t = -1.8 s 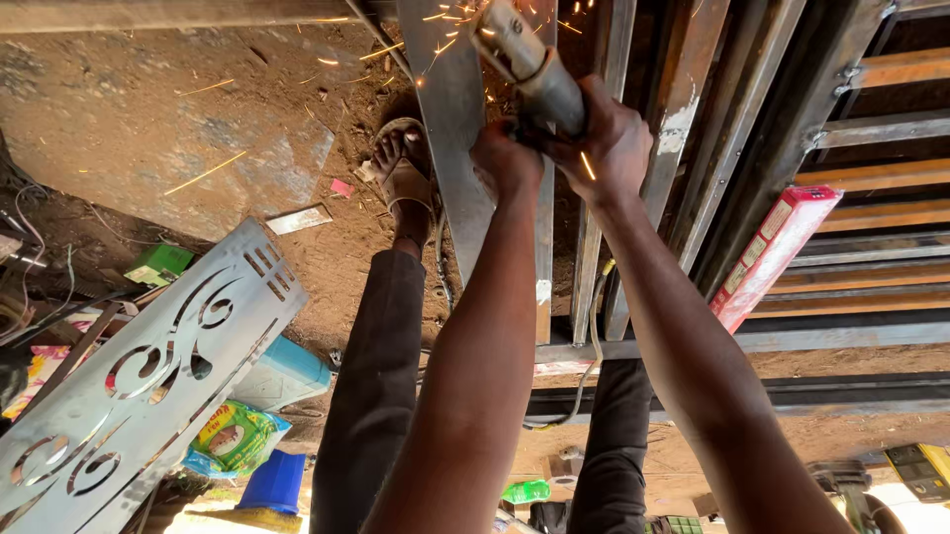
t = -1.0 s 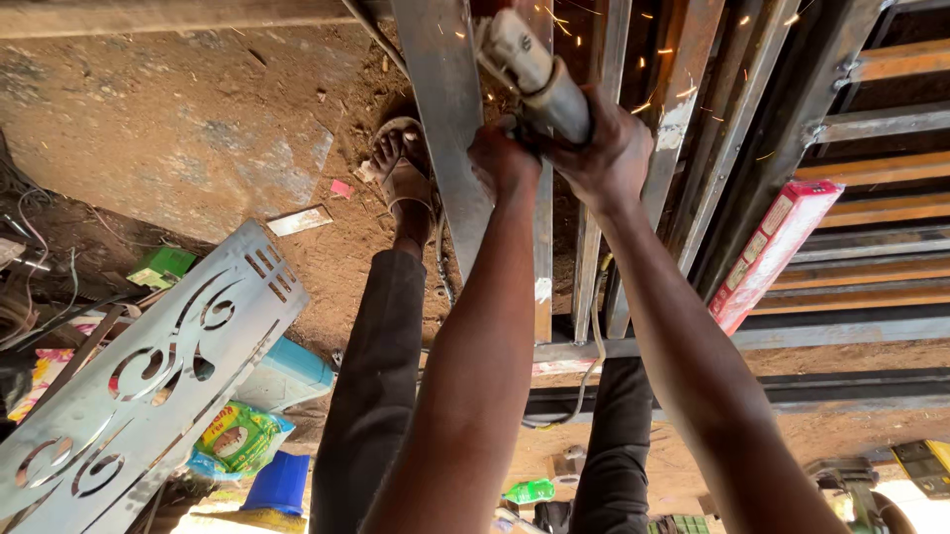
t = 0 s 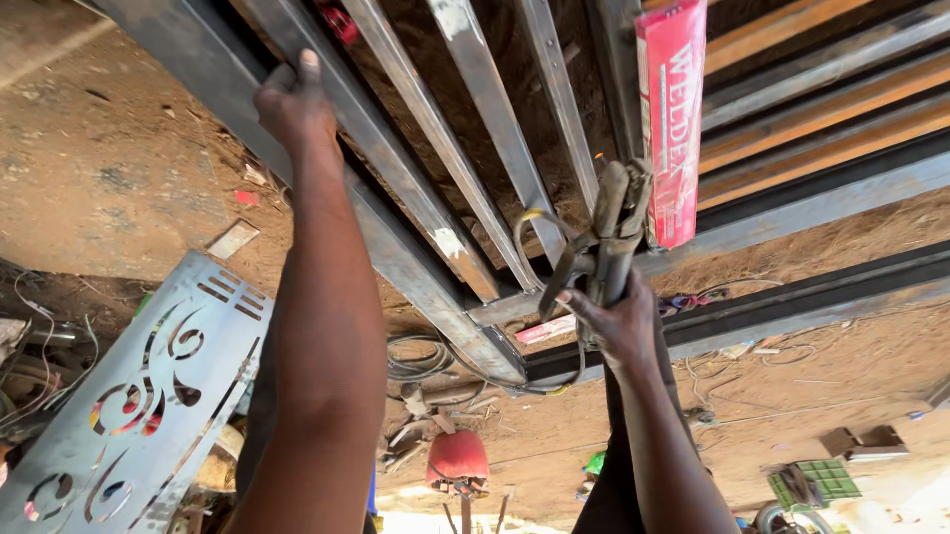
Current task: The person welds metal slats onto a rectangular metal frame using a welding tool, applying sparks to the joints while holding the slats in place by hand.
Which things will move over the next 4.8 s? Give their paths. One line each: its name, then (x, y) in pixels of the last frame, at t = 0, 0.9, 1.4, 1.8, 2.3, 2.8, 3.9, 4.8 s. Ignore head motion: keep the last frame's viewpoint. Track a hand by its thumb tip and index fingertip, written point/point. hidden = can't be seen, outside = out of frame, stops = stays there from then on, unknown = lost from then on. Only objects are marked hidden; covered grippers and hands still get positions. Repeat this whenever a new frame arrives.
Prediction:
welding electrode holder with cable: (617, 237) (604, 213) (603, 206) (606, 203) (604, 201) (608, 200) (598, 200) outside
left hand: (310, 51)/(313, 62) outside outside outside outside outside outside outside
right hand: (561, 298)/(594, 274) (570, 268)/(605, 221) (566, 267)/(604, 225) (567, 266)/(611, 215) (567, 268)/(615, 219) (571, 267)/(614, 221) (564, 262)/(605, 221) (519, 43)/(562, 17)

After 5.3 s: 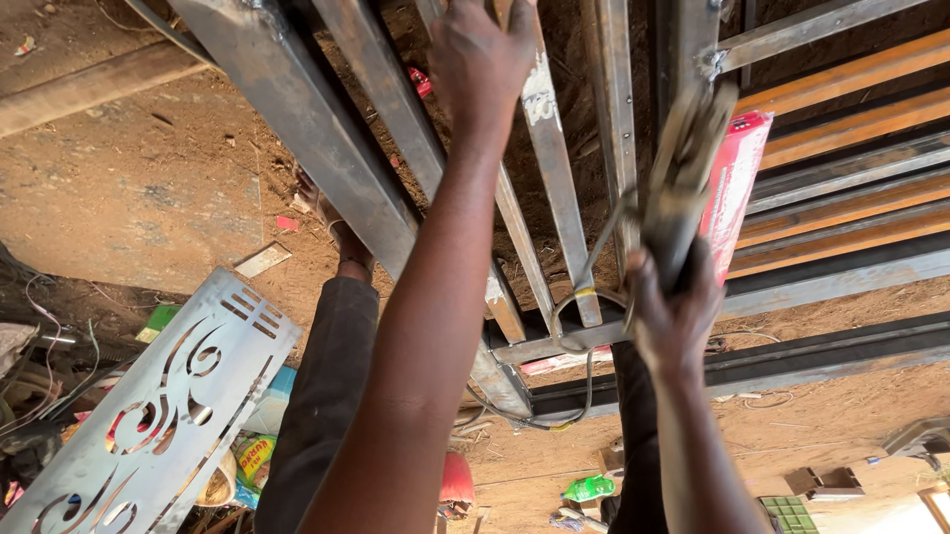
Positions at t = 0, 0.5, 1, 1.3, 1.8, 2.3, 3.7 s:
welding electrode holder with cable: (680, 193) (606, 264) (642, 245) (641, 242) (528, 51) (513, 5) (527, 66)
left hand: outside/(489, 19) outside outside (442, 2)/(434, 14) (472, 41)/(469, 65) (457, 60)/(484, 86) (462, 97)/(479, 99)
right hand: (636, 255)/(658, 239) (590, 304)/(619, 279) (621, 296)/(641, 276) (624, 295)/(646, 270) (542, 121)/(566, 75) (523, 55)/(547, 18) (518, 108)/(528, 64)

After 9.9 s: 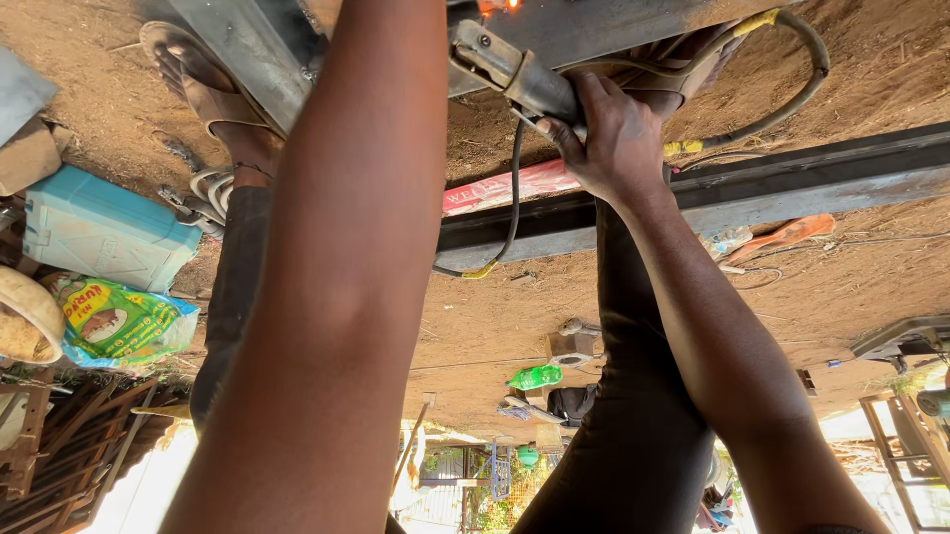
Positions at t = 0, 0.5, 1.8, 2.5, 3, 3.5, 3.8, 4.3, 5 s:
welding electrode holder with cable: (527, 77) (535, 84) (556, 88) (553, 76) (578, 54) outside outside (733, 163) (819, 116)
right hand: (548, 127)/(574, 81) (542, 122)/(573, 74) (558, 122)/(587, 82) (565, 117)/(591, 74) (547, 153)/(603, 83) (549, 17)/outside outside (705, 165)/(706, 154) (767, 150)/(771, 130)

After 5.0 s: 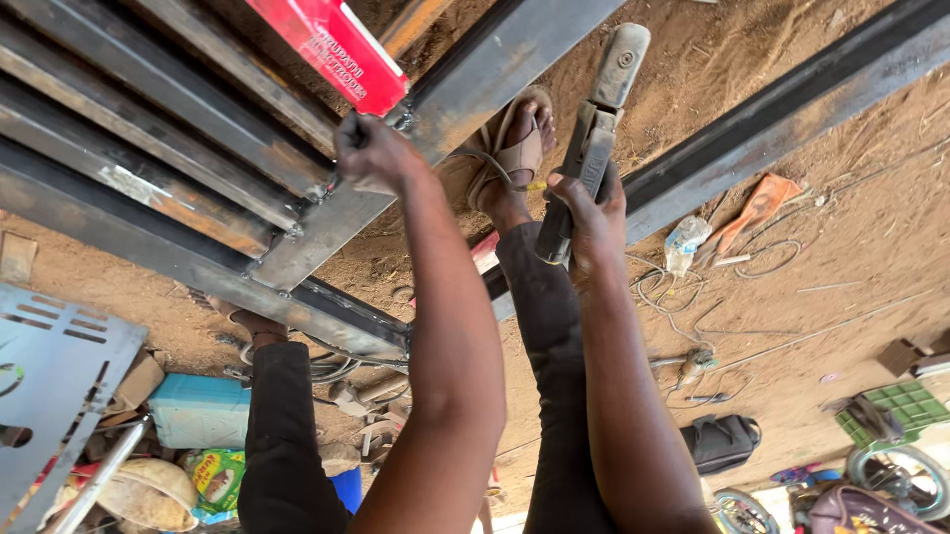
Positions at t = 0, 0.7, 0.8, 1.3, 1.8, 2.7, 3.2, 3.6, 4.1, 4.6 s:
welding electrode holder with cable: (597, 136) (538, 154) (519, 154) (498, 164) (455, 179) (359, 215) (119, 95) (7, 34) (9, 2) (34, 10)
long thin welding rod: hidden (420, 205) (407, 201) (401, 232) (333, 179) (225, 227) outside outside outside outside
left hand: (362, 113)/(365, 115) (471, 263)/(471, 264) (436, 236)/(438, 237) (371, 276)/(372, 283) (267, 227)/(253, 226) (179, 285)/(113, 267) (226, 277)/(181, 210) (106, 191)/(87, 106) (65, 191)/(70, 91) (113, 207)/(97, 105)
right hand: (560, 181)/(582, 157) (520, 209)/(543, 172) (504, 217)/(533, 173) (518, 224)/(495, 192) (467, 245)/(465, 208) (362, 273)/(383, 204) (135, 200)/(126, 100) (14, 107)/(17, 18) (15, 88)/outside (29, 92)/(41, 10)

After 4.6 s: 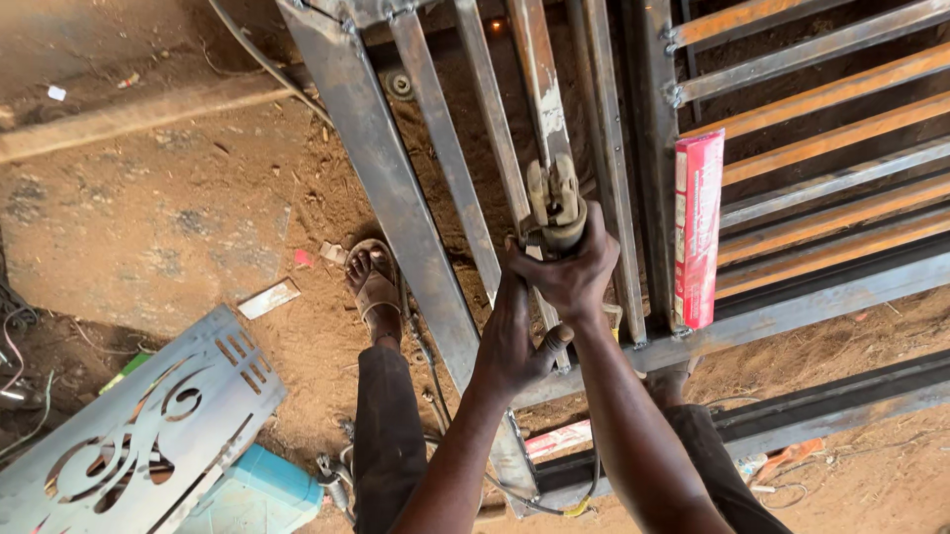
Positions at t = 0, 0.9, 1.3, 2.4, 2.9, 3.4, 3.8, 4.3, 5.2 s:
welding electrode holder with cable: (557, 211) (540, 209) (539, 208) (538, 209) (535, 205) stops
long thin welding rod: (530, 86) (517, 88) (513, 88) (514, 85) (513, 75) (514, 76) (518, 76) (515, 80) (510, 80)
right hand: (509, 242)/(556, 210) (499, 240)/(543, 205) stops

